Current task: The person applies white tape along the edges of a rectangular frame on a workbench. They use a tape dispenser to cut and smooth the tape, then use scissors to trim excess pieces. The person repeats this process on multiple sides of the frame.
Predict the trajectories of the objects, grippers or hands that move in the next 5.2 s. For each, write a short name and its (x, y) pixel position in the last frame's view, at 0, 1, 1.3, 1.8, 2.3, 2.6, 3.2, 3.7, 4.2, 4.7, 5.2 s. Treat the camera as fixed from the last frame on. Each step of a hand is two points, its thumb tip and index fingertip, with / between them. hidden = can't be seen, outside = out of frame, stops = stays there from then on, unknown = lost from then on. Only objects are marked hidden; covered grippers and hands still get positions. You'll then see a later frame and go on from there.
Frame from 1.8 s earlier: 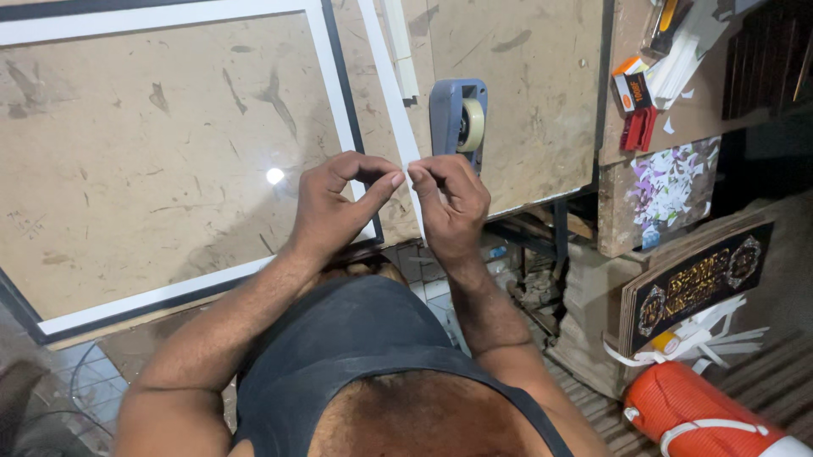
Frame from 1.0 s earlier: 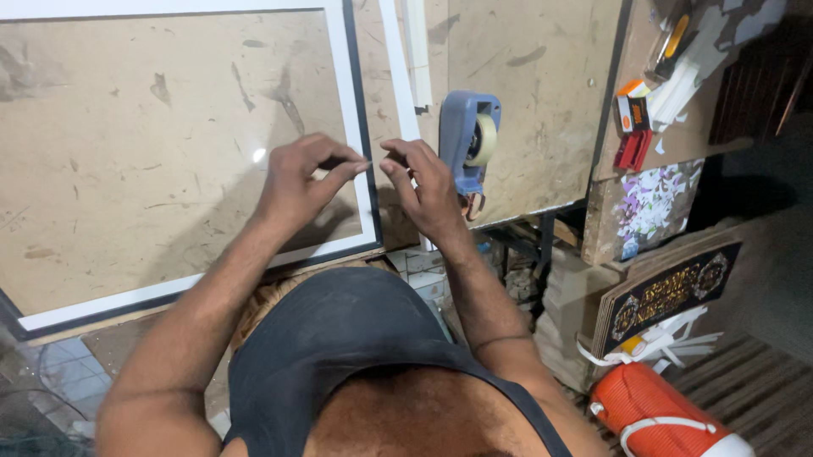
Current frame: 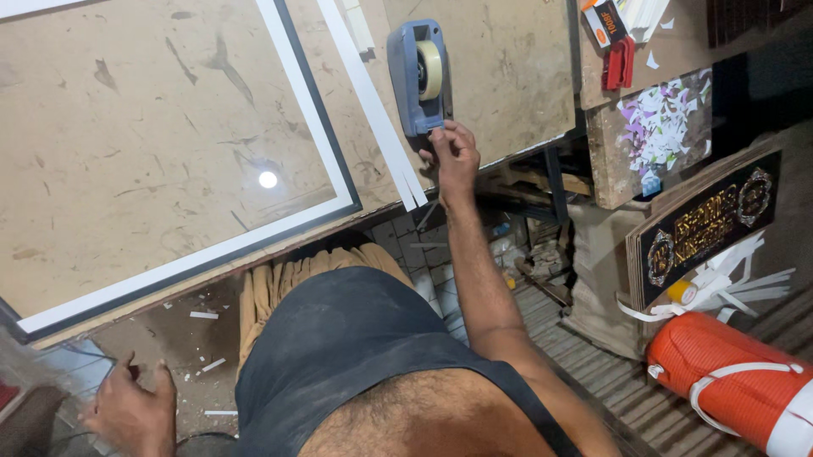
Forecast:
piece of clear tape: (436, 129) (354, 158) (325, 123) (288, 28) outside outside outside hidden hidden hidden hidden
left hand: (161, 368)/(133, 367) (357, 168)/(341, 141) (322, 117)/(317, 109) (268, 31)/(271, 32) (254, 20)/outside (263, 27)/outside (269, 29)/outside (270, 28)/outside (266, 29)/outside (249, 24)/outside (308, 99)/(282, 55)
right hand: (438, 132)/(434, 137) (346, 173)/(358, 146) (316, 140)/(326, 104) (273, 42)/(283, 4) outside outside outside outside (250, 24)/outside (348, 130)/(360, 117) (351, 56)/(372, 35)

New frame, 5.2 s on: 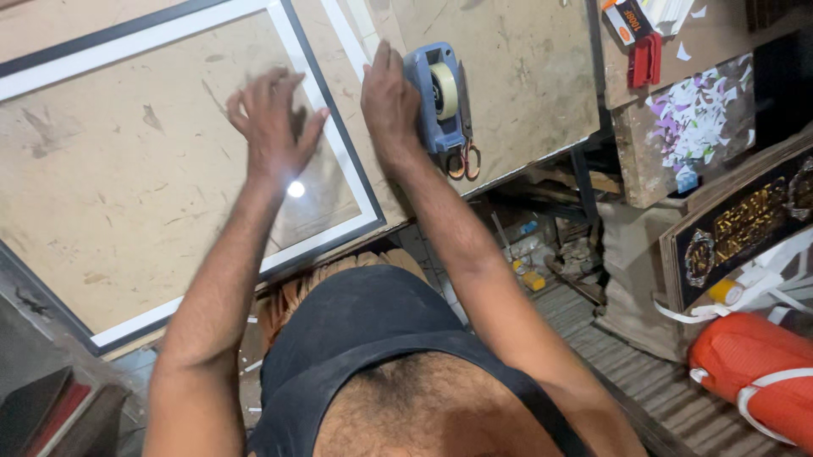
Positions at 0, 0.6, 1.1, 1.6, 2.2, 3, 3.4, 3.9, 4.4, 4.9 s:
bundle of white strips: (366, 25) (398, 122) (448, 229) (427, 227) (480, 242) (477, 239) (481, 244) (483, 243) (491, 252) (491, 252)
left hand: (326, 116)/(301, 78) (404, 118)/(395, 77) (464, 278)/(490, 252) (445, 270)/(465, 245) (476, 244)/(490, 214) (459, 233)/(482, 208) (476, 245)/(486, 213) (487, 239)/(488, 206) (471, 242)/(490, 218) (468, 241)/(490, 218)
right hand: (366, 71)/(385, 49) (392, 124)/(417, 86) (403, 230)/(403, 214) (396, 216)/(392, 201) (478, 250)/(487, 244) (483, 251)/(501, 224) (496, 249)/(508, 224) (508, 243)/(501, 233) (505, 247)/(510, 232) (513, 245)/(513, 230)

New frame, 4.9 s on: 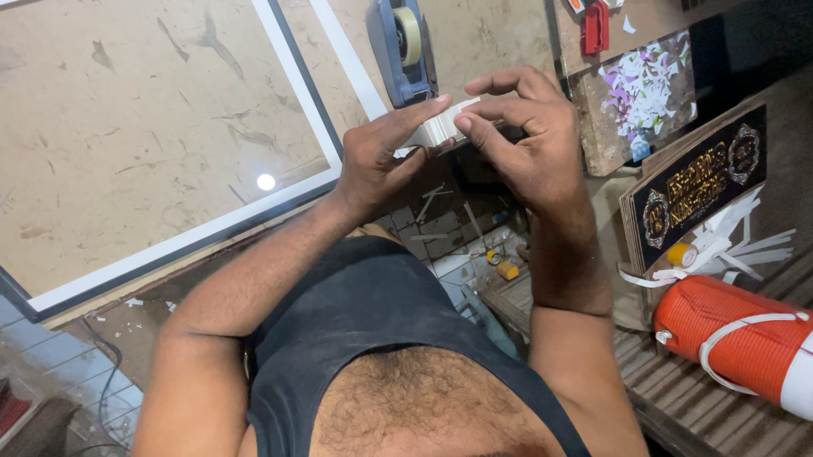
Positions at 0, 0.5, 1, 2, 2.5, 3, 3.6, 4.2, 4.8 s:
bundle of white strips: (441, 127) (440, 126) (438, 128) outside hidden hidden hidden hidden hidden
long white strip: hidden hidden hidden hidden (373, 106) (313, 87) (311, 92) (313, 95) (321, 99)
long white strip: hidden hidden hidden hidden (374, 102) (314, 86) (311, 92) stops
left hand: (425, 148)/(441, 105) (430, 146)/(442, 103) (436, 147)/(446, 99) outside unknown
right hand: (464, 122)/(463, 106) (459, 121)/(463, 106) (453, 124)/(467, 112) outside/(809, 202) (477, 160)/(471, 158) (388, 171)/(383, 166) (366, 191)/(363, 190) (352, 194)/(362, 184) (362, 206)/(360, 210)

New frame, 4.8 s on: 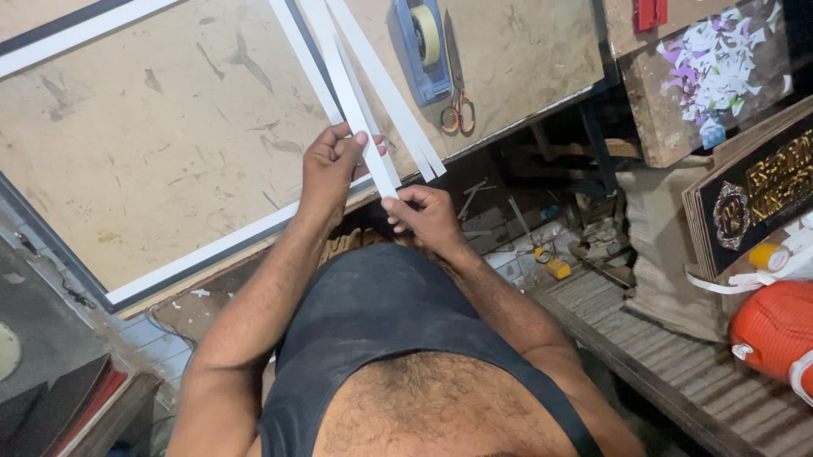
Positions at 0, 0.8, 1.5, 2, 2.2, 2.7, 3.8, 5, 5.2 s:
long white strip: (349, 99) (164, 124) (71, 182) (23, 201) (20, 205) (13, 229) outside (20, 235) (25, 231)
left hand: (359, 137)/(363, 131) (211, 181)/(207, 179) (129, 223)/(114, 219) (77, 233)/(49, 230) (84, 239)/(50, 225) (80, 241)/(42, 217) (33, 231)/(39, 229) (81, 264)/(41, 229) (91, 267)/(45, 227)
right hand: (390, 201)/(389, 206) (433, 67)/(429, 79) (437, 94)/(442, 93) (345, 197)/(352, 197) (250, 246)/(257, 243) (89, 275)/(75, 246) (74, 282)/(42, 263) (122, 292)/(99, 277) (123, 292)/(99, 276)

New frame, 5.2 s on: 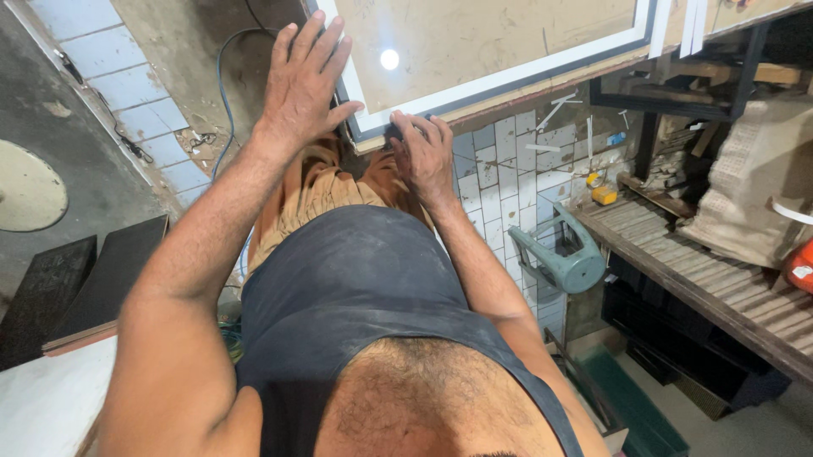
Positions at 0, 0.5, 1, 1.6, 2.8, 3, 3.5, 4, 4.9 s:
long white strip: (339, 41) (342, 40) (346, 40) (342, 42) outside stops
left hand: (356, 107)/(341, 43) (359, 122)/(346, 44) (362, 103)/(348, 50) (359, 105)/(349, 46) (370, 101)/(366, 43) (374, 103)/(371, 45) (410, 127)/(396, 52) (371, 155)/(323, 146) (327, 75)/(301, 52)
right hand: (396, 141)/(398, 114) (397, 136)/(398, 112) (395, 139)/(401, 111) (377, 122)/(381, 100) (385, 108)/(387, 101) (389, 117)/(391, 107) (651, 27)/(671, 12) outside outside

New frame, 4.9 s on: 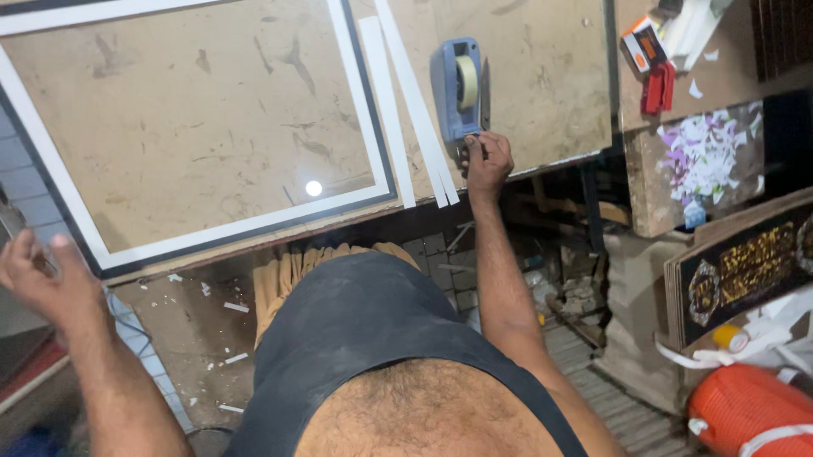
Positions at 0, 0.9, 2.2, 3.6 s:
piece of clear tape: (471, 137) (118, 160) outside hidden
left hand: (63, 254)/(31, 239) (118, 159)/(110, 153) (96, 115)/(37, 98) (123, 131)/(57, 97)
right hand: (469, 139)/(472, 139) (139, 192)/(105, 125) outside (22, 73)/(8, 59)

